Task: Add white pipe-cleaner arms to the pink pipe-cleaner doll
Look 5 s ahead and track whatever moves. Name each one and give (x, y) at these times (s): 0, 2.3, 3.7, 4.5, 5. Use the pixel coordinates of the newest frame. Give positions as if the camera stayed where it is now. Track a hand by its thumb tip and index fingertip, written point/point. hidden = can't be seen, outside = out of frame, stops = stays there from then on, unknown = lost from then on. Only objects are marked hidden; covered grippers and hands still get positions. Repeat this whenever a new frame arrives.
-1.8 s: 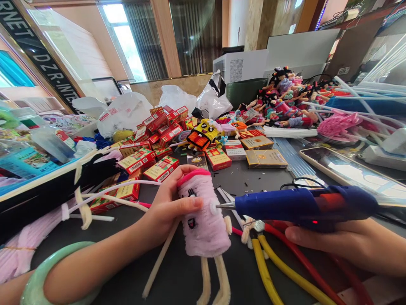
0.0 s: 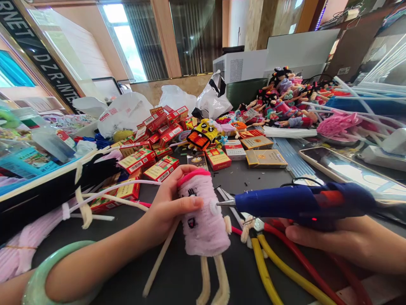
blue hot glue gun: (310, 202) (276, 167) stops
small white pipe-cleaner arm: (247, 229) (247, 229) (245, 216) (235, 210) (231, 215)
left hand: (208, 202)/(203, 175) (210, 203)/(202, 177) (211, 203)/(202, 177) (213, 210)/(204, 181) (218, 213)/(207, 182)
right hand: (279, 229)/(278, 231) (271, 236)/(264, 241) (246, 212)/(255, 225) (232, 211)/(239, 212) (228, 214)/(240, 223)

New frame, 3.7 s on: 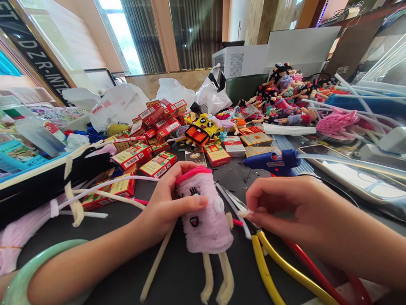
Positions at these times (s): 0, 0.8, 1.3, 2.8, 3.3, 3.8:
pink pipe-cleaner doll: (205, 213) (207, 217) (207, 219) stops
small white pipe-cleaner arm: (246, 213) (238, 208) (233, 212) (235, 215) (236, 216) (242, 213)
left hand: (212, 200)/(201, 172) (213, 208)/(203, 176) (219, 210)/(206, 178) (221, 214)/(208, 178) (221, 213)/(207, 178) (222, 209)/(204, 178)
right hand: (247, 209)/(257, 223) (234, 208)/(242, 210) (229, 211)/(243, 221) (232, 210)/(238, 229) (234, 208)/(238, 213) (245, 216)/(242, 209)

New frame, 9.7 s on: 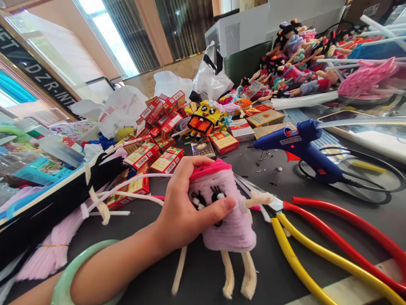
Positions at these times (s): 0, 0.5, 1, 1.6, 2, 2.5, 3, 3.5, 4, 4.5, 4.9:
pink pipe-cleaner doll: (223, 208) (224, 207) (222, 209) (220, 207) (220, 212) (218, 210) (216, 203) (216, 201) (216, 192) (218, 176) (219, 170)
small white pipe-cleaner arm: (259, 201) (259, 200) (258, 200) (258, 198) (259, 206) (257, 201) (252, 191) (249, 186) (243, 169) (244, 151) (245, 145)
short cream pipe cleaner: (182, 258) (182, 258) (182, 258) (182, 258) (182, 258) (182, 258) (182, 258) (182, 258) (182, 258) (182, 235) (183, 231)
left hand: (233, 197)/(213, 167) (231, 193)/(213, 166) (231, 194)/(215, 167) (230, 197)/(215, 167) (233, 195)/(217, 169) (228, 191)/(214, 167) (227, 184)/(210, 165) (226, 181)/(209, 162) (212, 162)/(204, 157) (205, 163)/(193, 145) (208, 174)/(195, 142)

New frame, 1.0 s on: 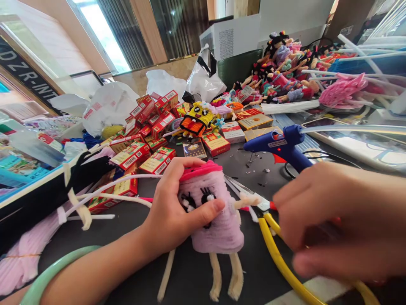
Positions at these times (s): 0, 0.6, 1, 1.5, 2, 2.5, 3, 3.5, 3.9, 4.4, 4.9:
pink pipe-cleaner doll: (212, 211) (210, 209) (210, 214) (208, 212) (206, 205) (206, 203) (207, 194) (208, 178) (210, 172) (212, 175) (215, 176)
small white pipe-cleaner arm: (247, 202) (247, 200) (248, 207) (245, 202) (241, 193) (239, 188) (233, 171) (235, 154) (235, 148) (238, 153) (243, 154)
short cream pipe cleaner: (171, 261) (171, 261) (171, 261) (171, 261) (171, 261) (171, 261) (171, 261) (170, 239) (171, 235) (174, 239) (170, 238)
left hand: (221, 196)/(206, 168) (220, 198)/(206, 169) (223, 197)/(208, 171) (218, 193)/(205, 169) (217, 186)/(201, 166) (216, 182)/(200, 164) (203, 164)/(195, 158) (196, 165)/(184, 146) (199, 176)/(186, 143) (188, 194)/(192, 147) (185, 190)/(196, 147)
right hand: (299, 222)/(310, 203) (240, 208)/(239, 209) (242, 215)/(232, 211) (265, 248)/(283, 237) (244, 258)/(246, 247) (237, 279)/(232, 254) (236, 247)/(229, 236) (237, 221)/(226, 212) (244, 205)/(234, 209) (243, 208)/(236, 215) (245, 208)/(243, 219)

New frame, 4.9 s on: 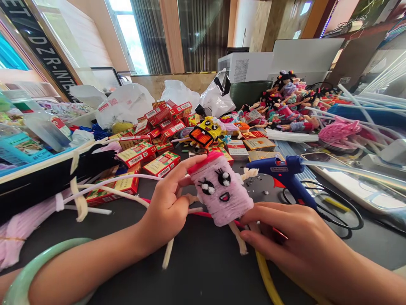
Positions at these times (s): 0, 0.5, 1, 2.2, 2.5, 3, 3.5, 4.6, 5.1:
pink pipe-cleaner doll: (221, 189) (221, 190) (221, 189) (221, 185) (221, 185) (217, 183) (217, 180) (214, 183) (209, 177)
small white pipe-cleaner arm: (249, 174) (250, 175) (250, 175) (252, 171) (251, 171) (247, 167) (249, 167) (246, 172) (237, 167)
short cream pipe cleaner: (171, 243) (168, 247) (168, 250) (168, 257) (172, 253) (181, 242) stops
left hand: (190, 198)/(208, 159) (194, 197)/(209, 160) (197, 199)/(209, 160) (191, 206)/(206, 156) (196, 208)/(205, 156) (201, 198)/(202, 162) (213, 197)/(201, 158) (214, 188)/(203, 161) (206, 177)/(197, 160)
right hand: (246, 225)/(242, 236) (245, 225)/(242, 236) (246, 226)/(243, 238) (246, 227)/(249, 242) (245, 224)/(248, 239) (246, 224)/(239, 228) (247, 229)/(237, 232) (250, 235)/(221, 224) (247, 236)/(215, 216)

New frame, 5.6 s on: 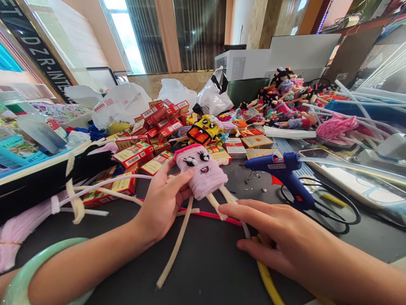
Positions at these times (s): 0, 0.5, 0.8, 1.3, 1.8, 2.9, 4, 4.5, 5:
pink pipe-cleaner doll: (201, 171) (199, 168) (194, 162) stops
hot pink pipe cleaner: (204, 214) (204, 214) (204, 214) (205, 216) (204, 218) (290, 204) (280, 254) (285, 232) (283, 238)
short cream pipe cleaner: (179, 241) (179, 241) (179, 241) (179, 241) (184, 245) (232, 245) stops
cream pipe cleaner with bent end: (181, 213) (181, 213) (181, 213) (181, 213) (134, 227) (142, 225) stops
left hand: (196, 170)/(190, 156) (192, 173)/(173, 152) (187, 170)/(166, 148) unknown
right hand: (245, 235)/(215, 213) (246, 232)/(215, 207) (245, 234)/(222, 235) (246, 225)/(227, 236) (255, 217)/(241, 232) unknown

